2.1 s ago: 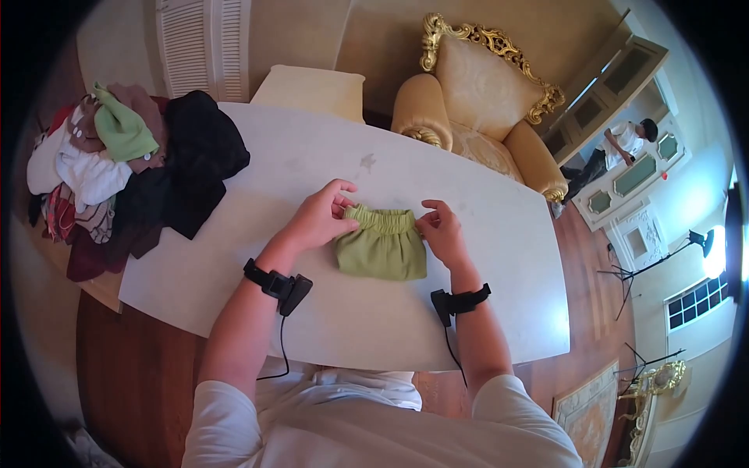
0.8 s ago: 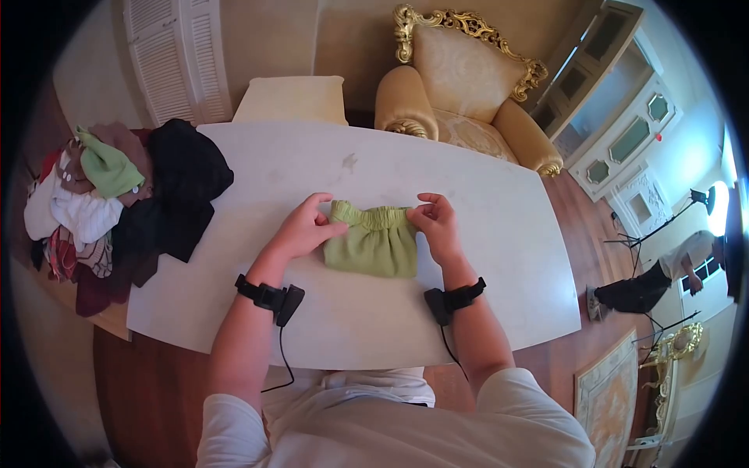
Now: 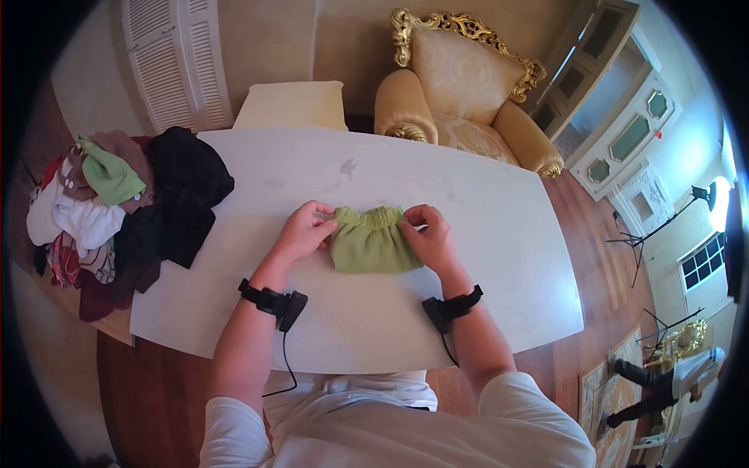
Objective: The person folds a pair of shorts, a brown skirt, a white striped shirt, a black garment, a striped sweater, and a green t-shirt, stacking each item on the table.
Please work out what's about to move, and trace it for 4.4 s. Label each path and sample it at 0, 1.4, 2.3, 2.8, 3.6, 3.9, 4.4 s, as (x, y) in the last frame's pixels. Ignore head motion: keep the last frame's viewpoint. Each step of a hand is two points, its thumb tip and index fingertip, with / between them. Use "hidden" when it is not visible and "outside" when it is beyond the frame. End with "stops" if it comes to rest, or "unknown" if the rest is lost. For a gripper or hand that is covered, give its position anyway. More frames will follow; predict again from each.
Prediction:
olive green shorts: (372, 240) (425, 237) (535, 247) (541, 252) (530, 255) stops
left hand: (339, 224)/(332, 215) (329, 220)/(323, 212) (321, 217)/(318, 209) (318, 216)/(316, 210) (320, 216)/(315, 209) (320, 217)/(316, 212) (326, 218)/(321, 213)
right hand: (404, 223)/(408, 216) (398, 266)/(384, 245) (503, 225)/(508, 215) (512, 231)/(518, 221) (469, 209)/(489, 195) (374, 194)/(384, 187) (365, 197)/(372, 192)

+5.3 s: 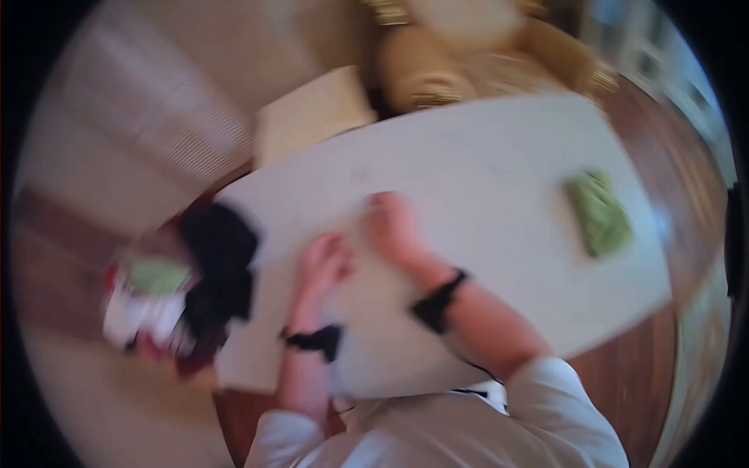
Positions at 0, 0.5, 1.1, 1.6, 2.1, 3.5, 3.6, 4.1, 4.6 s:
brown skirt with straps: (166, 247) (166, 247) (166, 247) (166, 247) (166, 247) (194, 226) (195, 224) (181, 231) (170, 242)
light green t-shirt: (157, 277) (157, 277) (157, 277) (156, 270) (156, 271) (179, 265) (181, 261) (198, 275) (198, 275)
left hand: (342, 248)/(341, 238) (340, 245)/(341, 238) (205, 258)/(203, 253) (182, 275)/(155, 277) (169, 280)/(163, 279) (217, 236)/(202, 240) (220, 241)/(208, 249) (165, 254)/(170, 260) (120, 267)/(123, 257)

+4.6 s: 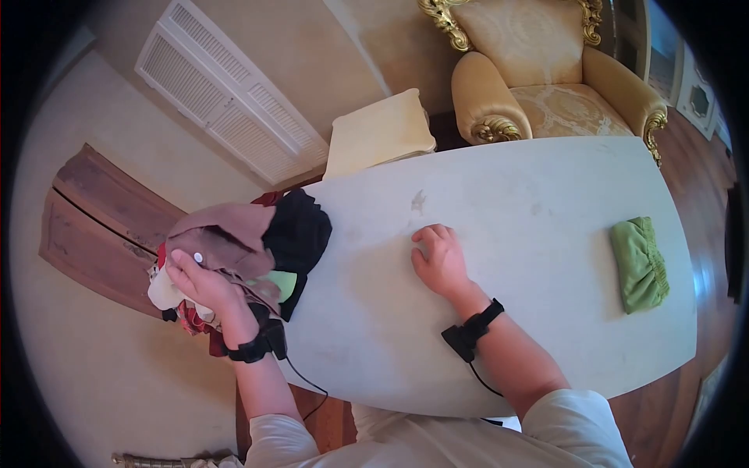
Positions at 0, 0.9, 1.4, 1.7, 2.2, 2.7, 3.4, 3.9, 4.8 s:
brown skirt with straps: (225, 238) (401, 241) (411, 250) (412, 272) (435, 282) (422, 278) (421, 258) (434, 245) (424, 250)
left hand: (173, 251)/(178, 242) (365, 253)/(353, 234) (362, 249)/(362, 241) (366, 267)/(375, 260) (368, 255)/(365, 245) (352, 262)/(348, 260) (353, 251)/(348, 266) (360, 256)/(356, 256) (362, 271)/(348, 265)
right hand: (420, 249)/(419, 240) (424, 238)/(440, 205) (445, 225)/(441, 191) (452, 211)/(445, 210) (456, 220)/(461, 195) (449, 252)/(455, 226) (458, 216)/(468, 186) (396, 304)/(391, 289) (392, 339)/(388, 338)

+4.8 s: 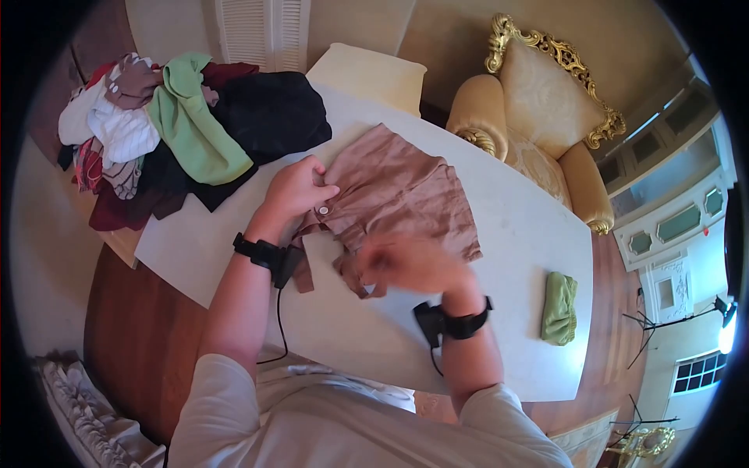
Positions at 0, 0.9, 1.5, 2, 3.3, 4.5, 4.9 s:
left hand: (335, 191)/(318, 177) (345, 200)/(327, 189) (344, 200)/(327, 189) (341, 190)/(325, 182) (390, 232)/(376, 216) (376, 238)/(368, 219) (375, 231)/(371, 217)
right hand: (377, 279)/(368, 277) (330, 273)/(315, 259) (370, 219)/(372, 201) (362, 244)/(355, 220) (407, 207)/(407, 204) (419, 210)/(421, 193) (380, 261)/(379, 241)

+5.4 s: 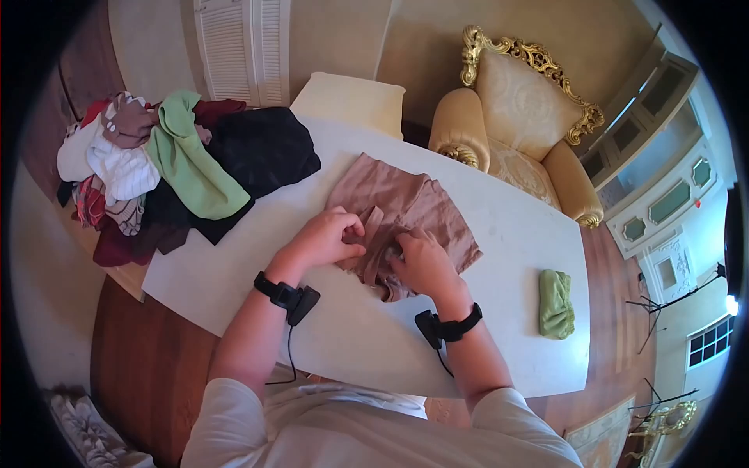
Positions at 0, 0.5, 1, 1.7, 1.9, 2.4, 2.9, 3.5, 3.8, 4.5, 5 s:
brown skirt with straps: (400, 222) (402, 222) (397, 223) (407, 249) (414, 256) (416, 254) (419, 237) (421, 233) (415, 225) (398, 236) (399, 267)
left hand: (361, 252)/(358, 235) (362, 252)/(363, 230) (356, 250)/(366, 224) (360, 247)/(373, 242) (364, 255)/(378, 252) (383, 275)/(383, 263) (379, 304)/(384, 276) (368, 235)/(368, 235) (354, 229)/(352, 228) (354, 231)/(346, 226) (358, 238)/(350, 234)
right hand: (394, 259)/(398, 241) (382, 278)/(370, 258) (407, 267)/(400, 241) (424, 309)/(417, 282) (418, 328)/(408, 298) (415, 320)/(408, 300) (422, 281)/(412, 273) (488, 227)/(486, 217) (466, 194)/(466, 188) (437, 215)/(436, 201) (448, 245)/(449, 237)

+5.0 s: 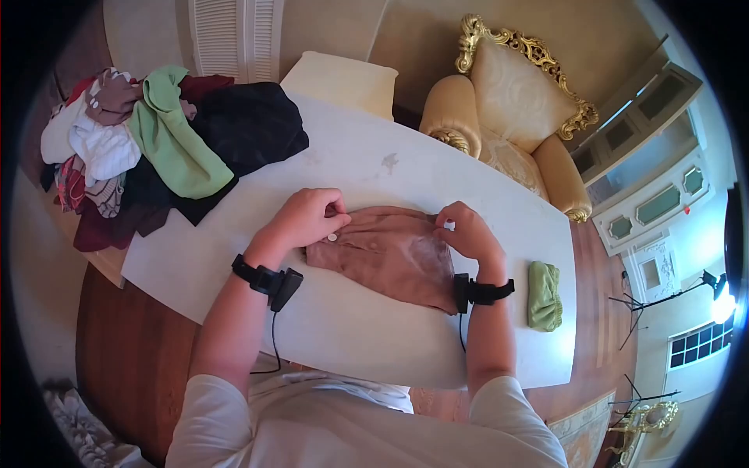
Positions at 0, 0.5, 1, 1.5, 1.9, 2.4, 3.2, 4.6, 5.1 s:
brown skirt with straps: (389, 253) (384, 252) (382, 259) (399, 262) (404, 249) (408, 246) (384, 262) (377, 270) (378, 273)
left hand: (346, 220)/(338, 216) (336, 216)/(331, 211) (351, 235)/(337, 238) (362, 270)/(356, 262) (359, 256)/(359, 239) (354, 251)/(356, 235) (352, 243)/(337, 235) (353, 243)/(368, 235) (359, 252)/(369, 250)
right hand: (440, 232)/(441, 223) (433, 215)/(435, 212) (433, 208)/(434, 205) (437, 200)/(440, 190) (374, 285)/(375, 276) (368, 300)/(373, 288) (438, 233)/(449, 221) (431, 224)/(420, 222) (423, 226)/(424, 217)

